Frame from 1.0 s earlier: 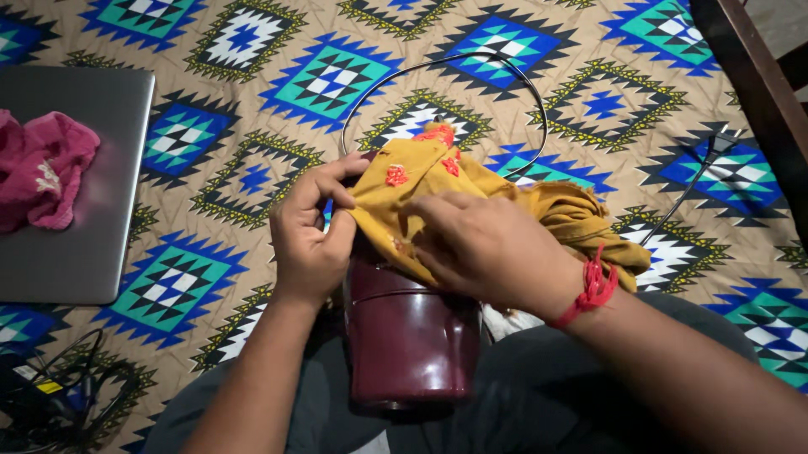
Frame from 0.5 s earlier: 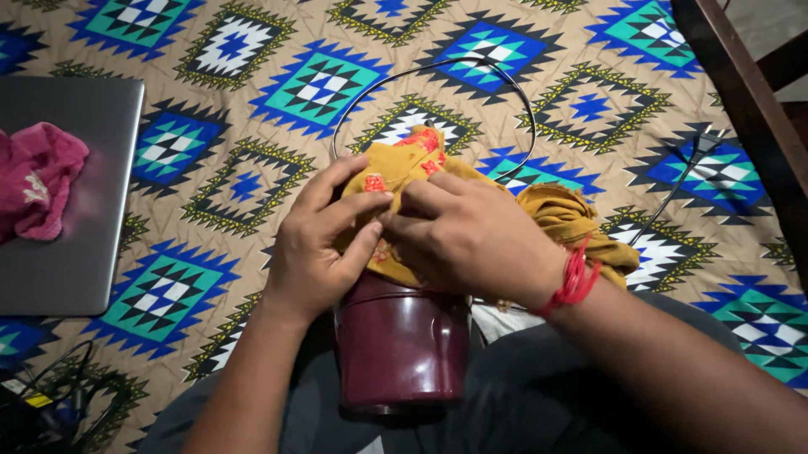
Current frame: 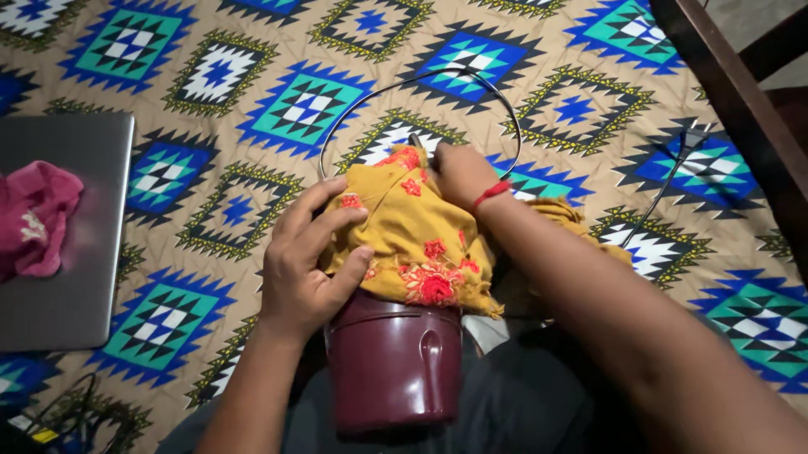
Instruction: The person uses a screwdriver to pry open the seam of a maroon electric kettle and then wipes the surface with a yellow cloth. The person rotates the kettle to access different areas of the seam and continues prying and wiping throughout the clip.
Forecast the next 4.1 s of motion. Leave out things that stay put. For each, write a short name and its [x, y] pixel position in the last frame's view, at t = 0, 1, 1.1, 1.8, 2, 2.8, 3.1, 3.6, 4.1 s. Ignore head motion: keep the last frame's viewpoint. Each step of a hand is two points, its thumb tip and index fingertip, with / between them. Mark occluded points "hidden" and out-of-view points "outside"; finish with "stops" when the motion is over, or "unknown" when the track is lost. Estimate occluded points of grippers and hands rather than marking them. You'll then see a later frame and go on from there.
yellow embroidered cloth: [436, 237] [445, 229] stops
black and red screwdriver: [419, 144] [483, 249] [482, 246] [460, 251] [459, 276] [460, 279] [459, 277] [467, 262] [466, 259]
left hand: [365, 249]/[357, 214] [378, 249]/[367, 212] [379, 249]/[366, 211] [379, 250]/[366, 200] stops
right hand: [422, 166]/[434, 164] [439, 246]/[437, 242] [438, 244]/[435, 239] [421, 244]/[412, 230] [421, 259]/[409, 250] [420, 267]/[407, 257] [414, 262]/[406, 252] [422, 266]/[417, 257] [416, 258]/[415, 252]

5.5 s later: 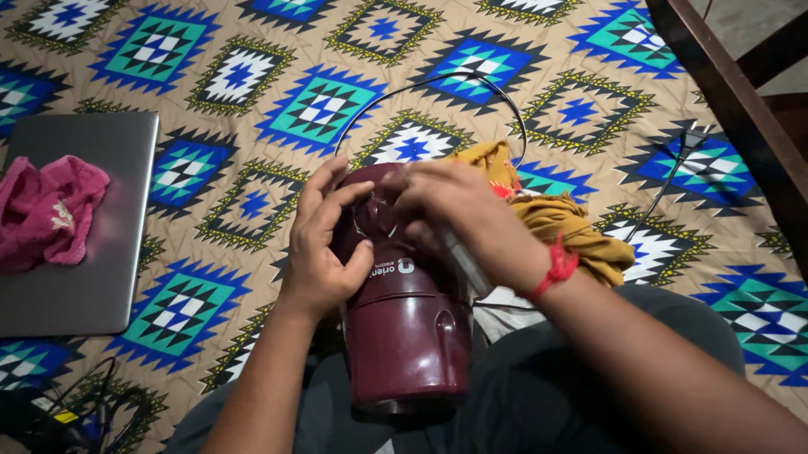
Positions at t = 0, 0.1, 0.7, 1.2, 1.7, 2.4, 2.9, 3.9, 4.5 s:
maroon electric kettle: [404, 288] [403, 287] [407, 285] [408, 284] [411, 283] [431, 275] [427, 278] [441, 281] [430, 275]
yellow embroidered cloth: [537, 214] [537, 214] [537, 214] [537, 214] [505, 186] [453, 267] [436, 246] [440, 274] [382, 267]
black and red screwdriver: [449, 243] [433, 260] [476, 192] [541, 132] [543, 130] stops
left hand: [367, 242]/[366, 188] [360, 239]/[365, 187] [342, 241]/[361, 183] [350, 224]/[363, 179] [357, 218]/[370, 178] [386, 213]/[394, 174] [387, 215]/[391, 174] [362, 209]/[396, 176] [350, 205]/[385, 172]
right hand: [418, 222]/[409, 202] [409, 245]/[397, 226] [444, 185]/[451, 160] [512, 159]/[543, 120] [536, 145]/[525, 141] [378, 310]/[381, 295] [470, 264]/[467, 245] [364, 360]/[375, 347] [492, 259]/[494, 241]

